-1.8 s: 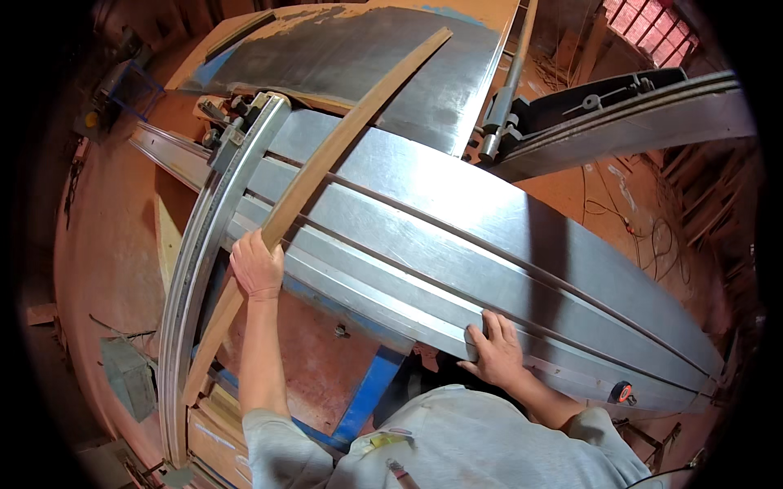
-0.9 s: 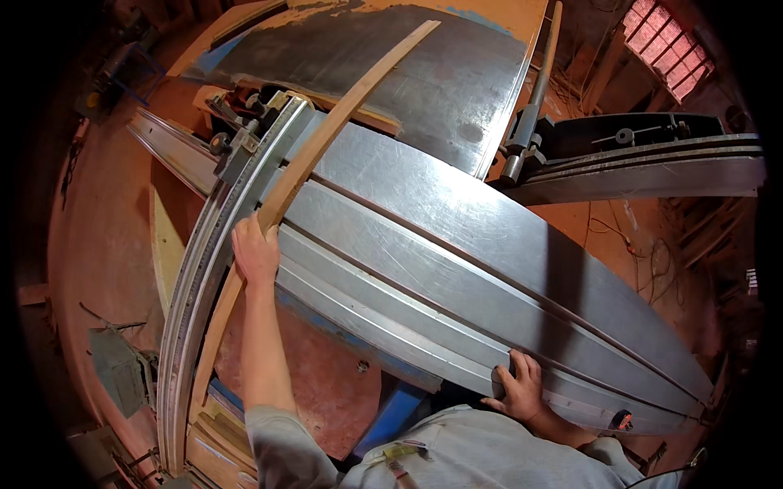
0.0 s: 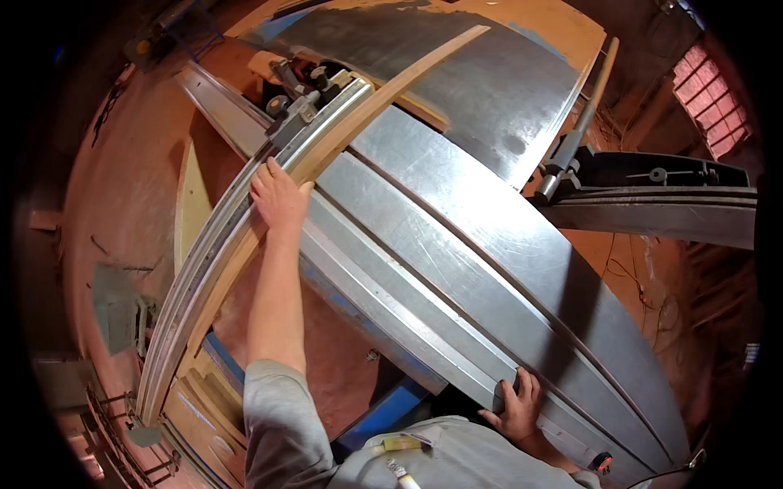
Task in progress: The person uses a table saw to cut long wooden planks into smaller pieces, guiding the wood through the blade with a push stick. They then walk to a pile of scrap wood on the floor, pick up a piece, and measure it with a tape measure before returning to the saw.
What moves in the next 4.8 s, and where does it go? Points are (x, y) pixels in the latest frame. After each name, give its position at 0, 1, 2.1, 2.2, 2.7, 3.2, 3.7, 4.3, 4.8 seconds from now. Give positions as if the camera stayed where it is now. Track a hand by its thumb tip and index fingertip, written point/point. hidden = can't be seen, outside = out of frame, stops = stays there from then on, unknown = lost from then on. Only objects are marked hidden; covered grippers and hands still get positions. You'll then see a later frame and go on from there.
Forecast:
long wooden plank: (306, 169) (297, 176) (283, 199) (280, 202) (256, 221) (265, 226) (136, 237) (419, 167) (404, 161)
thin wooden offcut: hidden hidden (433, 67) (433, 67) (481, 68) (548, 126) (536, 128) stops
metal sliding saw table with fence: (434, 257) (444, 245) (434, 241) (435, 238) (455, 238) (455, 238) (455, 238) (455, 238) (466, 245)
left hand: (306, 184)/(269, 161) (306, 181)/(275, 157) (305, 187)/(288, 159) (306, 187)/(291, 160) (299, 211)/(292, 204) (250, 242)/(260, 243) (81, 272)/(90, 239) (369, 274)/(344, 244) (338, 247)/(327, 227)
right hand: (483, 415)/(503, 385) (486, 414)/(504, 383) (466, 95)/(457, 91) (452, 82)/(441, 79) (466, 86)/(466, 85) (552, 181)/(549, 178) (334, 286)/(330, 187) (397, 229)/(406, 222) (406, 342)/(419, 296)

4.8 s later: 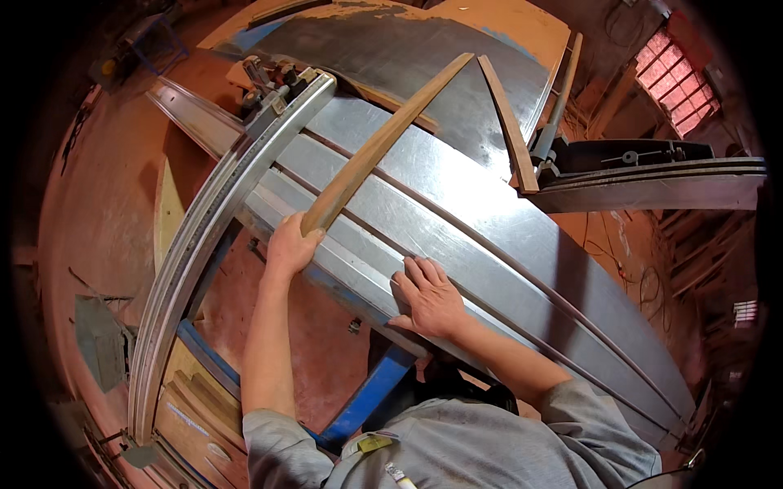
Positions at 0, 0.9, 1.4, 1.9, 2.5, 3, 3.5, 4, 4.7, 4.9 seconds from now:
long wooden plank: (377, 147) (332, 137) (324, 126) (320, 125) (325, 116) (323, 115) (292, 148) (293, 152) (298, 145) (296, 154)
thin wooden offcut: (509, 122) (509, 122) (509, 122) (509, 122) (509, 122) (509, 122) (509, 122) (509, 122) (498, 113) (493, 116)
short wooden offcut: hidden hidden hidden hidden hidden hidden (395, 63) (398, 67) (481, 99) (481, 110)
metal sliding saw table with fence: (440, 232) (437, 220) (436, 216) (433, 217) (422, 222) (409, 228) (403, 218) (386, 215) (428, 228) (428, 228)
left hand: (318, 233)/(306, 215) (305, 179)/(295, 173) (296, 164)/(291, 159) (288, 165)/(255, 145) (285, 171)/(250, 148) (282, 171)/(249, 148) (281, 173)/(267, 145) (277, 178)/(271, 159) (275, 193)/(258, 185) (276, 207)/(259, 200)
right hand: (392, 322)/(402, 274) (407, 336)/(417, 289) (404, 336)/(419, 289) (405, 338)/(413, 292) (401, 336)/(408, 292) (399, 325)/(404, 284) (445, 104)/(438, 100) (387, 73)/(392, 76) (494, 148)/(516, 140) (497, 156)/(513, 151)

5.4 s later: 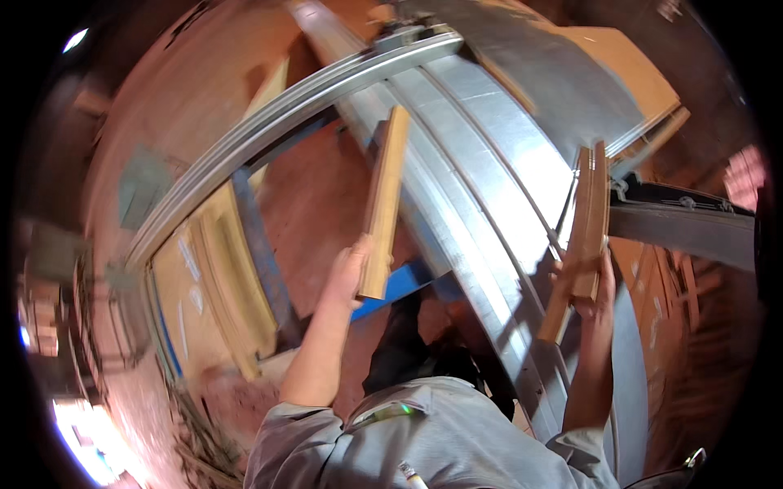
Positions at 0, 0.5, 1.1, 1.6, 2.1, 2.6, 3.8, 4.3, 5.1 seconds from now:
long wooden plank: (384, 202) (224, 278) (217, 304) (217, 304) (217, 304) (217, 304) hidden hidden hidden
thin wooden offcut: (575, 238) (556, 297) hidden hidden hidden hidden hidden hidden hidden
short wooden offcut: (595, 222) (596, 282) (217, 361) (221, 380) (211, 421) (211, 441) (173, 430) (141, 390) (105, 285)
left hand: (365, 232)/(384, 245) (250, 326)/(238, 323) (274, 419)/(267, 389) (281, 446)/(278, 427) (233, 436)/(235, 433) (244, 458)/(246, 453) (199, 425)/(204, 425) (159, 393)/(165, 391) (180, 422)/(182, 426)
right hand: (606, 249)/(580, 243) (577, 332)/(563, 298) (262, 420)/(254, 386) (272, 451)/(271, 408) (446, 392)/(461, 368) (445, 356)/(464, 328) (211, 441)/(207, 430) (170, 401)/(174, 396) (121, 295)/(125, 298)

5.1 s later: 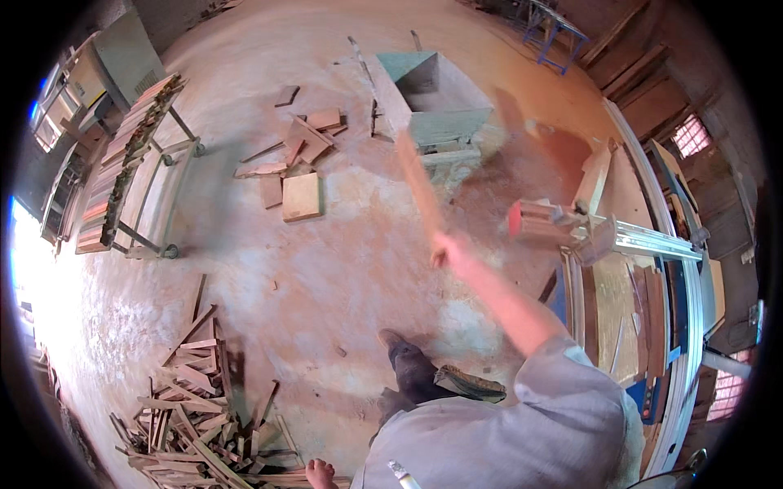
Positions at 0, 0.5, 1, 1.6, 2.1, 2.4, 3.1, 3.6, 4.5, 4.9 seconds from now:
short wide reddish wood block: hidden (194, 377) (194, 377) (194, 377) (194, 377) (195, 376) (189, 361) (195, 345) (229, 324) (255, 306)
left hand: (316, 457)/(316, 463) (360, 445)/(355, 449) (353, 435)/(355, 438) (311, 421)/(312, 423) (294, 392)/(299, 411) (289, 389)/(296, 407) (295, 394)/(298, 406) stops
right hand: (434, 234)/(432, 244) (413, 163)/(415, 175) (291, 298)/(293, 292) (241, 367)/(245, 360) (215, 380)/(216, 368) (215, 384)/(216, 370) (193, 352)/(198, 364) (195, 342)/(197, 358) (214, 328)/(215, 343) (230, 315)/(231, 326)

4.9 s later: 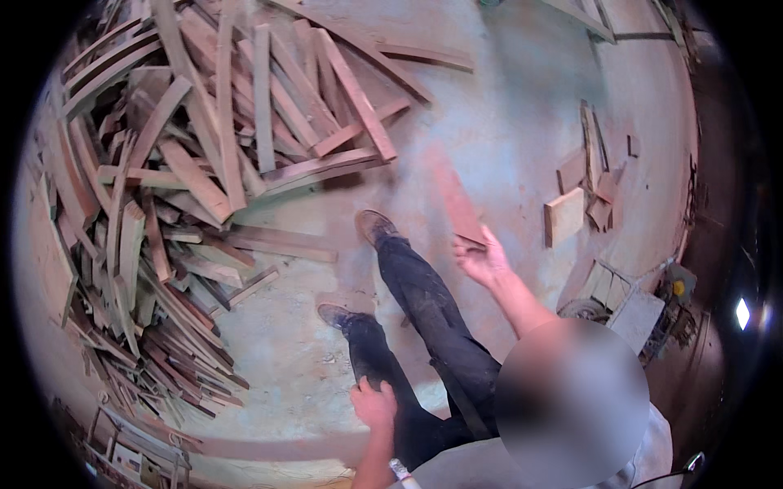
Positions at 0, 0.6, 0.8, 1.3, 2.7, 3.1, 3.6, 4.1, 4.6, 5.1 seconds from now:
short wide reddish wood block: (455, 196) (563, 198) stops
narrow reddish wood strip: (361, 127) (361, 127) (361, 127) (363, 126) (310, 219) (267, 328) outside outside outside outside
left hand: (384, 385)/(363, 379) (390, 384)/(368, 380) (389, 385)/(368, 381) (388, 386)/(367, 382) (388, 386)/(369, 382) (314, 391)/(305, 369) outside outside outside outside
right hand: (482, 223)/(463, 230) (426, 189)/(440, 171) (393, 159)/(408, 142) (318, 145)/(334, 133) (345, 274)/(340, 272) (354, 403)/(338, 361) outside/(357, 488) outside outside (277, 449)/(278, 439)

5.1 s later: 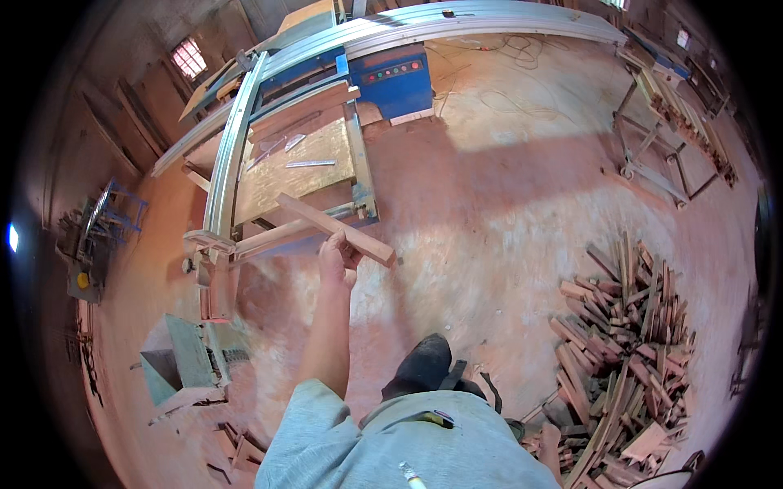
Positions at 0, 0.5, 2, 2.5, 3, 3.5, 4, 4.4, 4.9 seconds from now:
narrow reddish wood strip: (336, 230) (308, 159) hidden hidden hidden hidden hidden hidden hidden
orange and black tape measure: (449, 13) (449, 13) hidden (479, 47) (518, 130) (574, 212) (615, 255) (613, 302) (586, 411)
left hand: (337, 231)/(345, 230) (315, 152)/(315, 154) (439, 24)/(437, 21) (477, 51)/(482, 49) (526, 143)/(521, 152) (557, 227)/(547, 235) (593, 263)/(583, 269) (597, 305)/(588, 302) (638, 365)/(635, 365)
right hand: (545, 423)/(540, 425) (565, 327)/(561, 332) (487, 184)/(487, 188) (497, 106)/(507, 116) (505, 128)/(525, 145) (550, 214)/(556, 234) (595, 261)/(592, 278) (602, 288)/(606, 307) (555, 386)/(541, 383)

